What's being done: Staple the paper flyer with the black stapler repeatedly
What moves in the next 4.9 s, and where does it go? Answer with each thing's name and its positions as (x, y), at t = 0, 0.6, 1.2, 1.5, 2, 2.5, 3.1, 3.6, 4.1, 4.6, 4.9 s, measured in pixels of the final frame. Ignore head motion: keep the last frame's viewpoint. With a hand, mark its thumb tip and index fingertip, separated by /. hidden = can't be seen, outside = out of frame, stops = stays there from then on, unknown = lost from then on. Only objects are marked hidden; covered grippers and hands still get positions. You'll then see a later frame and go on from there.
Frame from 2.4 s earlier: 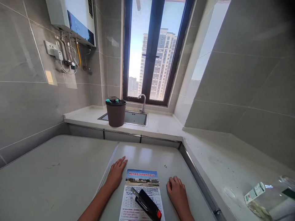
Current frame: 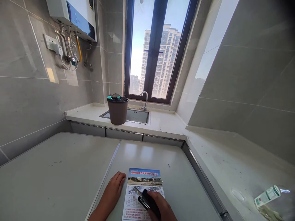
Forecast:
black stapler: (149, 203) (150, 204) (153, 201) (154, 199) (153, 200) (152, 202) (151, 205) stops
left hand: (124, 178)/(127, 181) (124, 178)/(127, 181) (129, 181)/(131, 186) (134, 188)/(135, 191) (136, 193)/(137, 192) (136, 194)/(139, 190) (138, 198)/(136, 198) (139, 201)/(138, 200) (134, 201)/(138, 200) (135, 202)/(138, 200) (136, 202)/(139, 201)
right hand: (151, 211)/(147, 194) (151, 211)/(147, 194) (153, 206)/(151, 193) (154, 204)/(152, 190) (155, 205)/(152, 192) (155, 208)/(150, 194) (154, 212)/(149, 198) stops

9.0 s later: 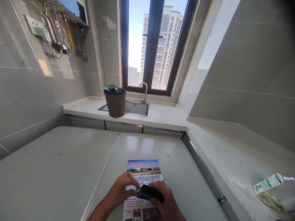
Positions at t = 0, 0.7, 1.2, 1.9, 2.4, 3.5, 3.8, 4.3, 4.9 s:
black stapler: (150, 193) (149, 192) (149, 191) (148, 194) (176, 175) (165, 189) (162, 188) stops
printed paper flyer: (143, 191) (143, 191) (143, 191) (143, 191) (147, 195) (138, 197) (138, 199) (138, 200) (139, 202)
left hand: (137, 193)/(139, 187) (140, 194)/(139, 189) (140, 193)/(139, 188) (141, 196)/(139, 189) (131, 175)/(132, 164) (123, 166)/(127, 163) (125, 166)/(129, 164) stops
right hand: (154, 199)/(150, 187) (151, 198)/(148, 186) (152, 198)/(148, 185) (150, 199)/(146, 189) (178, 175)/(177, 169) (165, 180)/(164, 188) (160, 180)/(159, 184) (156, 181)/(155, 185) (156, 181)/(156, 186)

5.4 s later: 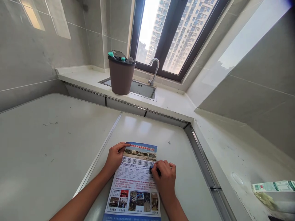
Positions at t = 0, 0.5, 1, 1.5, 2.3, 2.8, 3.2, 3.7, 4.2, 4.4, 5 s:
black stapler: (157, 171) (157, 170) (165, 161) (152, 158) (153, 163) (163, 166) (166, 170) stops
printed paper flyer: (136, 179) (136, 178) (137, 173) (136, 170) (150, 170) (161, 172) (163, 170) stops
right hand: (157, 164)/(156, 170) (157, 164)/(156, 170) (164, 161)/(165, 159) (154, 158)/(156, 155) (155, 164)/(155, 161) (165, 167)/(165, 163) (186, 158)/(183, 163) (184, 159)/(182, 164) (183, 159)/(182, 165) (180, 159)/(178, 161) (169, 151)/(167, 149)

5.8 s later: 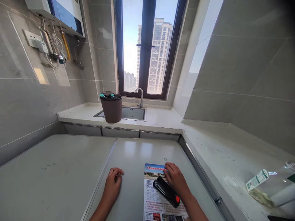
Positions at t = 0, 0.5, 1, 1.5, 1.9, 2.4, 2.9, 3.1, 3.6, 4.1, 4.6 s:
black stapler: (166, 192) (166, 192) (166, 192) (159, 192) (146, 197) (126, 200) (117, 200) stops
printed paper flyer: (164, 193) (164, 193) (164, 193) (154, 195) (141, 200) (122, 202) (113, 202) stops
left hand: (121, 174)/(123, 175) (121, 175)/(124, 175) (120, 175)/(123, 175) (120, 174)/(123, 175) (119, 175)/(121, 174) (98, 175)/(101, 171) (96, 174)/(99, 171) (97, 174)/(99, 171) (97, 173)/(100, 172) stops
right hand: (165, 170)/(163, 169) (161, 172)/(161, 164) (161, 171)/(161, 163) (154, 172)/(152, 164) (143, 176)/(141, 167) (126, 176)/(125, 167) (116, 176)/(116, 167) (117, 176)/(116, 166) (149, 172)/(146, 169) (164, 172)/(162, 175) (163, 172)/(163, 175)

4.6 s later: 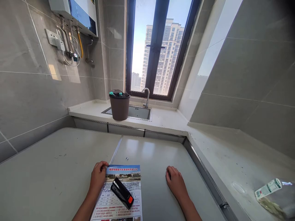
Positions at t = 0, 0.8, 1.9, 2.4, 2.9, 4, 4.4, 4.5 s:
black stapler: (122, 193) (122, 193) (122, 191) (141, 191) (149, 191) (149, 179) stops
printed paper flyer: (120, 193) (120, 193) (120, 193) (139, 195) (147, 196) (149, 194) stops
left hand: (106, 166)/(108, 166) (106, 166)/(108, 166) (106, 166)/(108, 166) (105, 166)/(108, 166) (122, 177)/(129, 178) (129, 178)/(135, 181) stops
right hand: (168, 172)/(167, 175) (168, 172)/(167, 175) (126, 197)/(128, 177) (143, 198)/(142, 182) (152, 199)/(151, 186) (154, 182)/(150, 172) stops

